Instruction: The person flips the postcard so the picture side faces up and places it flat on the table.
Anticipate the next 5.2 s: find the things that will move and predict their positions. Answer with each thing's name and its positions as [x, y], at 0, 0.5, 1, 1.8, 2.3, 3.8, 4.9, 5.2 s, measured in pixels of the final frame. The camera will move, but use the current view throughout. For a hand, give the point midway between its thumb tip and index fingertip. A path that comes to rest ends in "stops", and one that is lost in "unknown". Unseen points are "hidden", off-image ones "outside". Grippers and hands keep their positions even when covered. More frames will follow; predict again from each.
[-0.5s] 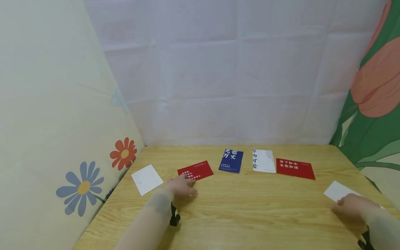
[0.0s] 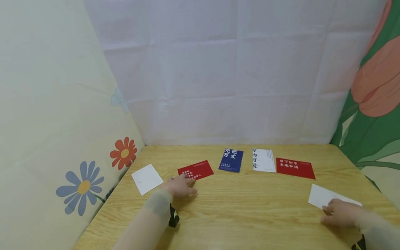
blue-bordered postcard with white back: hidden hidden [286, 197] [253, 200] [244, 205] [242, 209] stops
left hand: [184, 185] [187, 185] [192, 186] [207, 194] [213, 198] [214, 204] stops

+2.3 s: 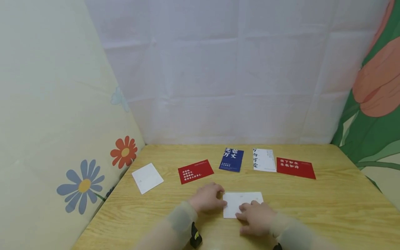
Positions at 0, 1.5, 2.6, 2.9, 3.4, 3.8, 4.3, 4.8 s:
blue-bordered postcard with white back: [244, 205] [242, 209] [241, 209] [241, 209] [241, 208] [241, 208] [241, 208] [240, 198]
left hand: [213, 197] [214, 203] [213, 202] [213, 202] [213, 200] [212, 199] [211, 197] [210, 188]
right hand: [224, 222] [241, 204] [241, 201] [241, 201] [241, 199] [241, 198] [242, 197] [241, 187]

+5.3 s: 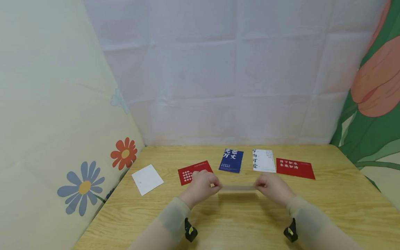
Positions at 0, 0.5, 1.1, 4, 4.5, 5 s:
blue-bordered postcard with white back: [238, 189] [238, 199] [239, 201] hidden hidden [316, 197]
green postcard with white back: [148, 180] [148, 180] [148, 180] [189, 217] [229, 215] [246, 209]
left hand: [209, 187] [211, 201] [211, 209] [171, 239] [203, 222] [220, 214]
right hand: [241, 187] [241, 204] [244, 211] unknown

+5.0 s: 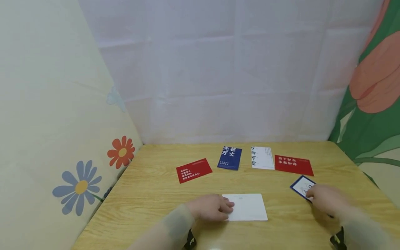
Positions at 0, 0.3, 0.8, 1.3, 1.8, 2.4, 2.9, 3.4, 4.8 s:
green postcard with white back: [244, 207] [245, 207] [245, 207] [245, 207] [244, 206] [244, 206] [242, 202] [238, 188] hidden
left hand: [218, 212] [219, 210] [218, 209] [218, 203] [216, 200] [214, 196] [213, 189] [209, 184] unknown
right hand: [288, 197] [262, 200] [242, 199] [241, 199] [241, 198] [243, 196] [241, 189] [239, 183] unknown

